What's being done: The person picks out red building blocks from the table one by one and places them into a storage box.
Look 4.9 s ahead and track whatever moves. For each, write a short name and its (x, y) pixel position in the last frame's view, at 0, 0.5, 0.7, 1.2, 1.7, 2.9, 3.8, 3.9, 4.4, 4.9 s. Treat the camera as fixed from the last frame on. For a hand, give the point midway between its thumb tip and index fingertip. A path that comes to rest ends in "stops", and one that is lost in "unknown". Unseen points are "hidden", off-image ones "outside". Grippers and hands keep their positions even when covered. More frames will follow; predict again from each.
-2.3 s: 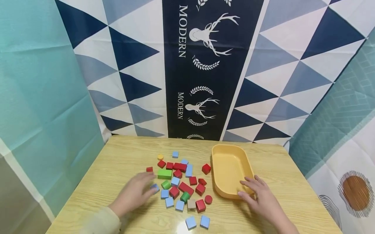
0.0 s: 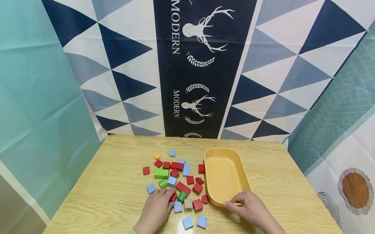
red cube block: (173, 197) (172, 198) (171, 198) (201, 183) (219, 187) (219, 193) stops
red pentagonal block: (202, 169) (202, 169) (202, 169) (202, 169) (202, 169) hidden (200, 169) (199, 167) (207, 172) (214, 178)
left hand: (182, 197) (180, 199) (180, 199) (211, 183) (226, 188) (216, 173) (209, 179) (209, 177) (208, 165) (222, 183)

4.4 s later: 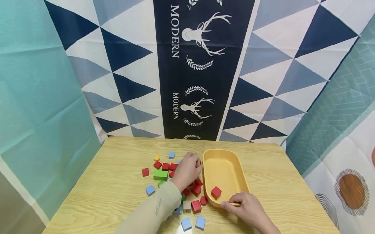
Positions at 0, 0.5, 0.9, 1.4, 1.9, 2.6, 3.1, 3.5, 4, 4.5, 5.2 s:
red pentagonal block: (205, 173) (213, 179) (219, 184) stops
red cube block: (196, 190) (196, 190) (196, 190) (196, 190) (196, 190) (197, 191) (209, 184) (210, 185) (213, 190) (214, 196) (216, 195)
left hand: (207, 167) (220, 184) (221, 185) (212, 174) (207, 191) (206, 189) (219, 191) (220, 190) (219, 190) (219, 196) (212, 196)

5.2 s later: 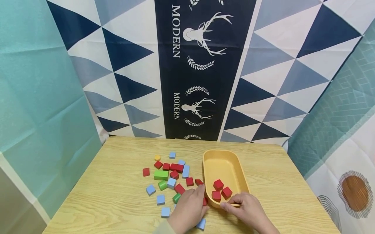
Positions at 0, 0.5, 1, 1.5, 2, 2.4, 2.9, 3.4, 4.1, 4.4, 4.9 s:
red round block: (205, 201) (205, 202) (205, 202) (201, 196) (207, 190) (207, 189) (209, 189) (212, 190) stops
left hand: (213, 197) (211, 208) (212, 205) (207, 196) (214, 191) (215, 192) (216, 191) (221, 191) (216, 192) (215, 199) (207, 196)

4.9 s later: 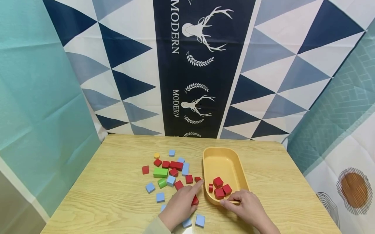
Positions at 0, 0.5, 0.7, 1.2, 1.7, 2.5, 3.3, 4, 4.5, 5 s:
red cube block: (195, 200) (195, 197) (194, 190) (204, 179) (212, 171) (211, 178) stops
long red rectangular block: (176, 165) (176, 165) (176, 165) (176, 165) (176, 165) (176, 165) (178, 165) (180, 165) (216, 158) (219, 167)
left hand: (207, 194) (204, 194) (203, 189) (213, 180) (218, 173) (217, 174) (199, 163) (183, 164) (221, 158) (224, 162)

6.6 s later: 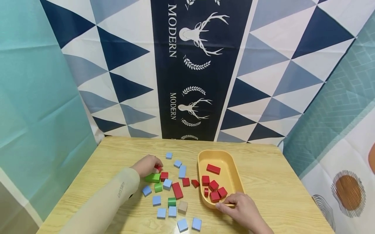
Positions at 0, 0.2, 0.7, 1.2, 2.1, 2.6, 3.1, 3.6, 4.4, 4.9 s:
small red block: (159, 168) (168, 165) (191, 157) (200, 165) (215, 178) stops
small red block: (153, 165) (153, 165) (153, 165) (153, 165) (154, 165) (154, 165) (179, 162) (205, 159) (204, 171) (204, 171)
left hand: (167, 170) (166, 172) (200, 163) (226, 183) (190, 158) (162, 168) unknown

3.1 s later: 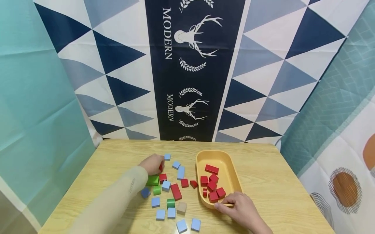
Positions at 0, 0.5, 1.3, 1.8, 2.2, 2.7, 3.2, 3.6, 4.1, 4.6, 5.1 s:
small red block: (177, 163) (203, 159) (202, 171) stops
red wedge block: (140, 175) (140, 175) (140, 175) (141, 176) (141, 176) (139, 173) (183, 153) (201, 158) (205, 163) stops

